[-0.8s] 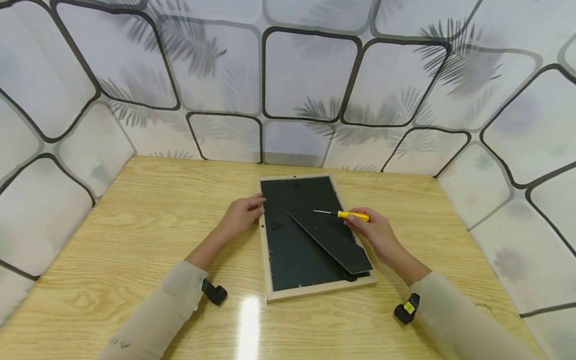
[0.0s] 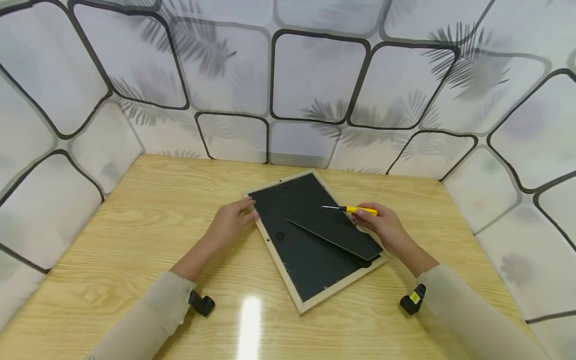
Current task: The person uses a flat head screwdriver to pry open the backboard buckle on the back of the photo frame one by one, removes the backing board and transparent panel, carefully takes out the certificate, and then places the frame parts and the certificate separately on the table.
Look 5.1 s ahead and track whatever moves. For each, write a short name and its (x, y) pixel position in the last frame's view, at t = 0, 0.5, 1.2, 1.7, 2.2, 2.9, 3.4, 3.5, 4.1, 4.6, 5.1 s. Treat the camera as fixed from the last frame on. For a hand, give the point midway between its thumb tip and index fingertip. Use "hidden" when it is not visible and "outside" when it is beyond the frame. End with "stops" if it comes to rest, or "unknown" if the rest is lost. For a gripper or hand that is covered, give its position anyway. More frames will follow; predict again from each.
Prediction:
wooden photo frame: (311, 238) (313, 238) (309, 242) (308, 245) (307, 246) (312, 249) stops
black backing board with stand: (311, 237) (313, 237) (309, 241) (308, 244) (307, 245) (312, 248) stops
yellow-handled flat head screwdriver: (353, 209) (370, 224) (364, 214) (372, 213) (365, 227) (358, 206) (366, 217) (365, 220) (360, 210) (357, 208) (330, 210)
left hand: (258, 207) (252, 192) (238, 212) (238, 209) (244, 210) (243, 246) (247, 227) (249, 224) (250, 233) (248, 228) (250, 227)
right hand: (356, 209) (375, 224) (369, 213) (375, 213) (369, 225) (362, 205) (369, 216) (369, 218) (364, 209) (361, 207) (335, 209)

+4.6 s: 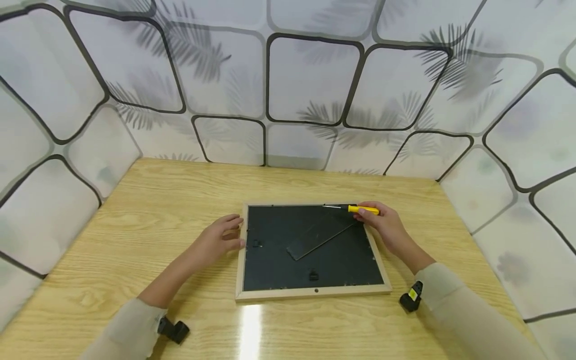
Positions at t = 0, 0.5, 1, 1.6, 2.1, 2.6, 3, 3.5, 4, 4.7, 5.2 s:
yellow-handled flat head screwdriver: (354, 209) (327, 212) (287, 221) (280, 224) (279, 226) (279, 227) (279, 226) (278, 227) (278, 226) (276, 224) (272, 218)
right hand: (357, 208) (332, 210) (292, 220) (283, 224) (283, 226) (284, 228) (283, 228) (282, 228) (281, 229) (278, 226) (273, 219)

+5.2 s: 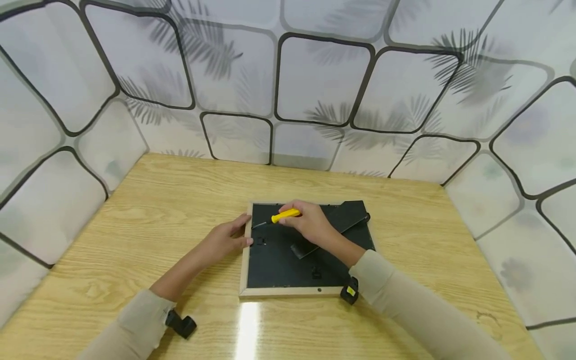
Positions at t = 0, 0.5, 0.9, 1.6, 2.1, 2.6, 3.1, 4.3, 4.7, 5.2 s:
yellow-handled flat head screwdriver: (278, 217) (270, 209) (255, 206) (244, 205) (252, 203) (271, 207) (279, 214) (257, 206) (251, 205) (251, 202)
right hand: (279, 217) (268, 210) (253, 206) (242, 206) (249, 203) (270, 206) (280, 213) (256, 208) (251, 208) (250, 204)

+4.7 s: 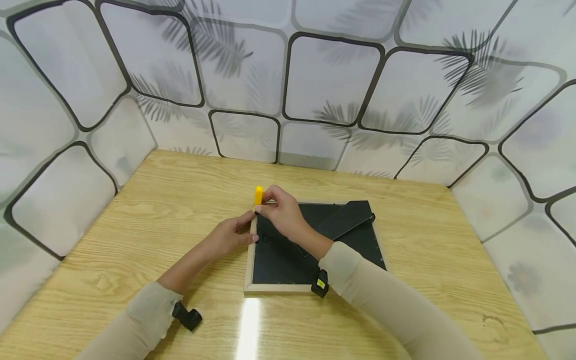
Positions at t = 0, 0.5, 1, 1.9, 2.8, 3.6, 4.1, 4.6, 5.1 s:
yellow-handled flat head screwdriver: (258, 203) (259, 200) (275, 197) (295, 208) (314, 225) (334, 237) (359, 237) (430, 245) (467, 264)
right hand: (259, 206) (258, 201) (273, 196) (306, 198) (328, 225) (345, 245) (371, 249) (437, 259) (473, 275)

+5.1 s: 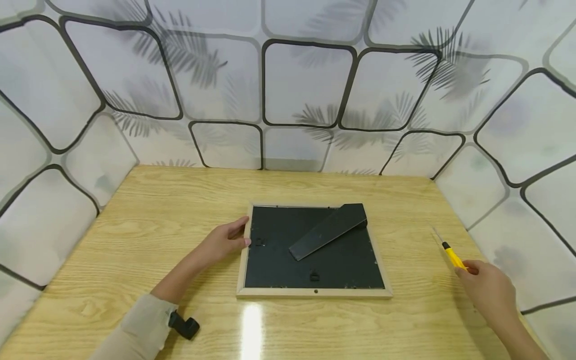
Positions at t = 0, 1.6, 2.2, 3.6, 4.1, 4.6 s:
yellow-handled flat head screwdriver: (452, 254) (457, 268) stops
right hand: (458, 264) (460, 260) (363, 236) (306, 243) (307, 238) (306, 235)

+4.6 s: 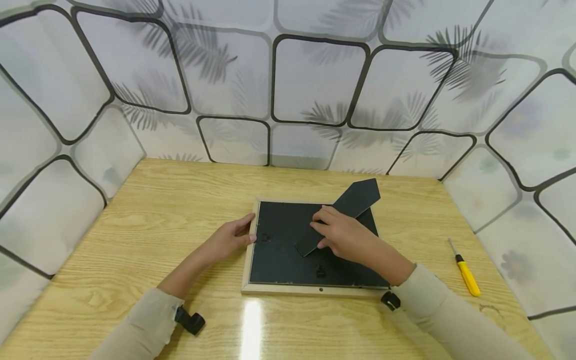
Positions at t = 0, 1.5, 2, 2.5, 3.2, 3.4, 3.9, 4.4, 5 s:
black backing board with stand: (319, 244) (324, 245) (327, 246) (334, 246) (338, 247) (339, 247) (344, 247) (356, 249) (377, 251)
right hand: (313, 234) (365, 243) (380, 255) (386, 255) (390, 255) (391, 253) (395, 252) (406, 253) (431, 256)

